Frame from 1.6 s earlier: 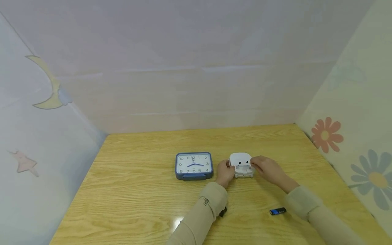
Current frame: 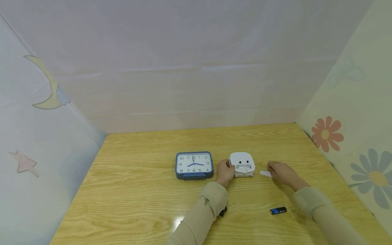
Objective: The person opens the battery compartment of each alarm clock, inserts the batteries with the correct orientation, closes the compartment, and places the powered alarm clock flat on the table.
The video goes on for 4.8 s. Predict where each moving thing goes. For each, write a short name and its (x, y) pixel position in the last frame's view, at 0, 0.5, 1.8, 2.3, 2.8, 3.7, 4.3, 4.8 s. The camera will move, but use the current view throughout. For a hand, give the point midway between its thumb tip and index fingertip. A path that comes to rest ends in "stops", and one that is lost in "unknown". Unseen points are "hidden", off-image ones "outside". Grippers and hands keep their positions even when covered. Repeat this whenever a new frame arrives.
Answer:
blue and black battery: (278, 210) (278, 210) (278, 209) (273, 200) (268, 182) (262, 170) (262, 167) (259, 166)
right hand: (274, 172) (276, 179) (281, 210) (277, 204) (273, 187) (264, 171) (264, 168) (261, 164)

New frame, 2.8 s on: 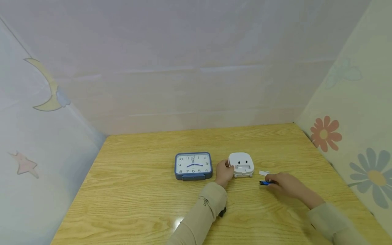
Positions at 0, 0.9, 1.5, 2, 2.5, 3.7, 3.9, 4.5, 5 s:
blue and black battery: (266, 182) (261, 170) (261, 167) (257, 166) (252, 163) (252, 164) stops
right hand: (272, 187) (263, 171) (262, 168) (260, 164) (256, 161) (258, 163) (259, 163) (261, 164) (259, 166)

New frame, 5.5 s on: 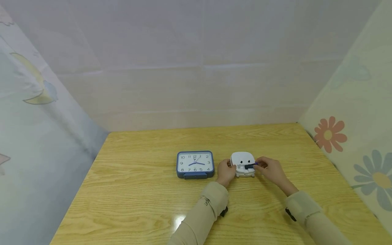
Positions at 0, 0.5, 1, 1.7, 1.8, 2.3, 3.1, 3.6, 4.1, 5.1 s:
right hand: (259, 166) (258, 166) (256, 167) (257, 167) (257, 167) (256, 167) (255, 168) (255, 170) (254, 170) (272, 168)

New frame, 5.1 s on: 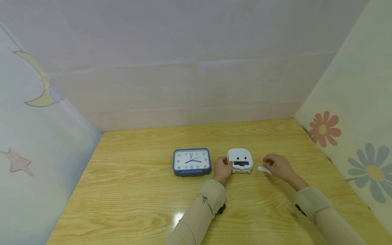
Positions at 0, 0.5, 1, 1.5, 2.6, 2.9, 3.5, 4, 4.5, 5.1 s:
white battery cover: (265, 169) (263, 169) (263, 168) (260, 159) (241, 160) (240, 161) (237, 161) (237, 162) stops
right hand: (268, 164) (270, 169) (271, 168) (267, 160) (251, 163) (248, 164) (245, 165) (245, 166) stops

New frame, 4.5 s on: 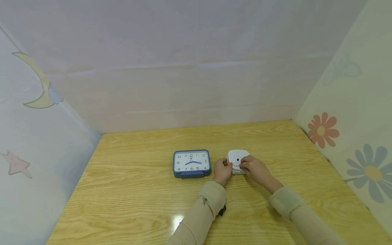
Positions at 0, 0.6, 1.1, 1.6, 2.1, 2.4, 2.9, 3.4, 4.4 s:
right hand: (245, 168) (245, 169) (247, 168) (251, 163) (253, 157) (254, 158) (253, 159) (252, 155) (252, 151)

